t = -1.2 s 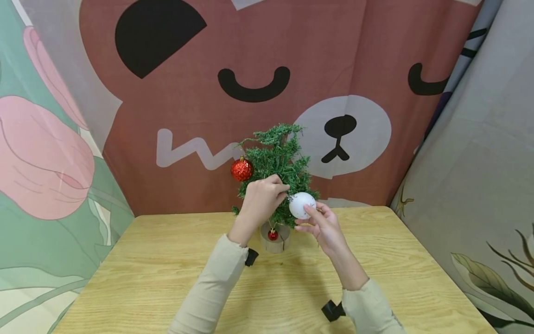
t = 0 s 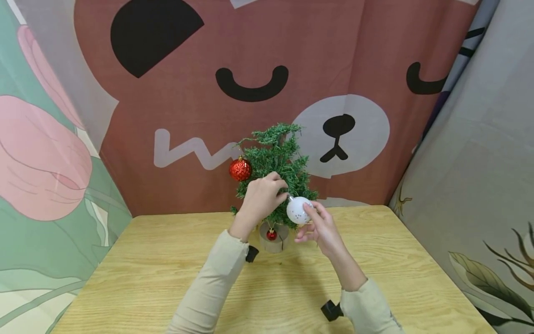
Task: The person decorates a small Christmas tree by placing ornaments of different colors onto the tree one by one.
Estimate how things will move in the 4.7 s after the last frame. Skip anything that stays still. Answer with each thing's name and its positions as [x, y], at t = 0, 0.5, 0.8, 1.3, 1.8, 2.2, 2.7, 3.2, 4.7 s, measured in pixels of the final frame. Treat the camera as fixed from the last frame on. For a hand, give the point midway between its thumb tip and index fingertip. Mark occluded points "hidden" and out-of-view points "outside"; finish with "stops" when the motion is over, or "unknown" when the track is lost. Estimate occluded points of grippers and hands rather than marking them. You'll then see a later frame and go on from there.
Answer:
white ball ornament: [300, 211] [299, 214] [297, 217] [295, 223] [287, 226] stops
left hand: [290, 192] [287, 194] [287, 194] [288, 197] [288, 198] [288, 198] [288, 195] [290, 191] [290, 155]
right hand: [305, 205] [304, 207] [305, 207] [304, 216] [291, 226] [287, 225] [287, 227] [300, 230] [324, 232]

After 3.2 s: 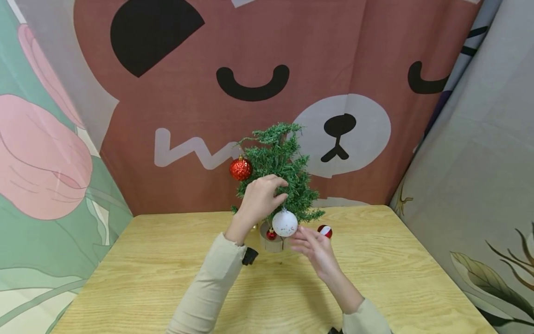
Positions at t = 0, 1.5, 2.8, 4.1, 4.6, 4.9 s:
left hand: [290, 191] [291, 155] [293, 144] stops
right hand: [301, 230] [324, 232] [327, 235] [336, 232] stops

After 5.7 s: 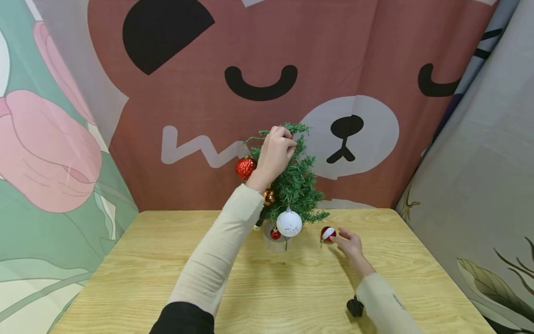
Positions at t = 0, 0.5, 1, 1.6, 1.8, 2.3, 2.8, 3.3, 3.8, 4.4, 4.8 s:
red and white ball ornament: [329, 235] [329, 234] [329, 234] [331, 235] [332, 234] [333, 230] [334, 229] [339, 229] [344, 225] [342, 218] [339, 211]
right hand: [338, 234] [336, 233] [333, 233] [336, 235] [336, 234] [338, 233] [339, 232] [342, 231] [348, 229] [348, 223] [342, 216]

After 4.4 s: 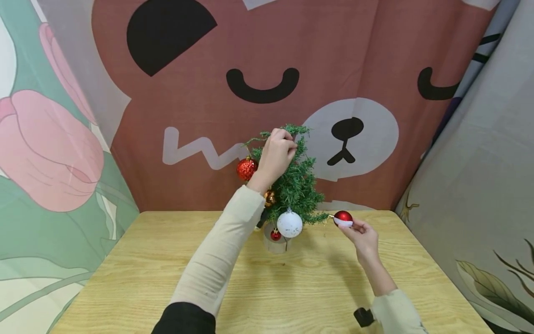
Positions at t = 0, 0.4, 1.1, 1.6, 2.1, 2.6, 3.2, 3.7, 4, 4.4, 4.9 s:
red and white ball ornament: [343, 220] [340, 213] [334, 202] [330, 195] [326, 188] [322, 182] [318, 174] [318, 170] [317, 169] stops
right hand: [348, 225] [343, 217] [339, 206] [335, 200] [331, 191] [327, 183] [323, 174] [322, 171] stops

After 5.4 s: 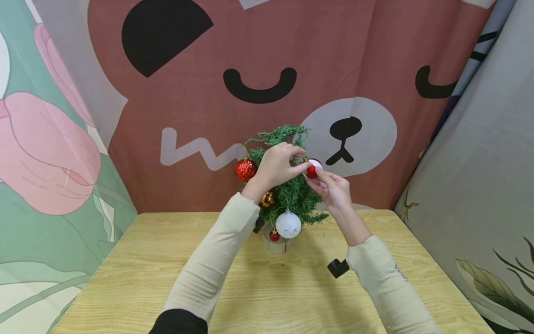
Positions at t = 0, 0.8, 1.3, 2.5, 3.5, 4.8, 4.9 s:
red and white ball ornament: [312, 169] [314, 170] [313, 170] [315, 171] [314, 156] [315, 149] [315, 149]
left hand: [310, 159] [310, 161] [303, 161] [305, 163] [301, 146] [301, 142] [301, 140]
right hand: [318, 167] [319, 169] [320, 170] [321, 170] [319, 156] [319, 147] [320, 147]

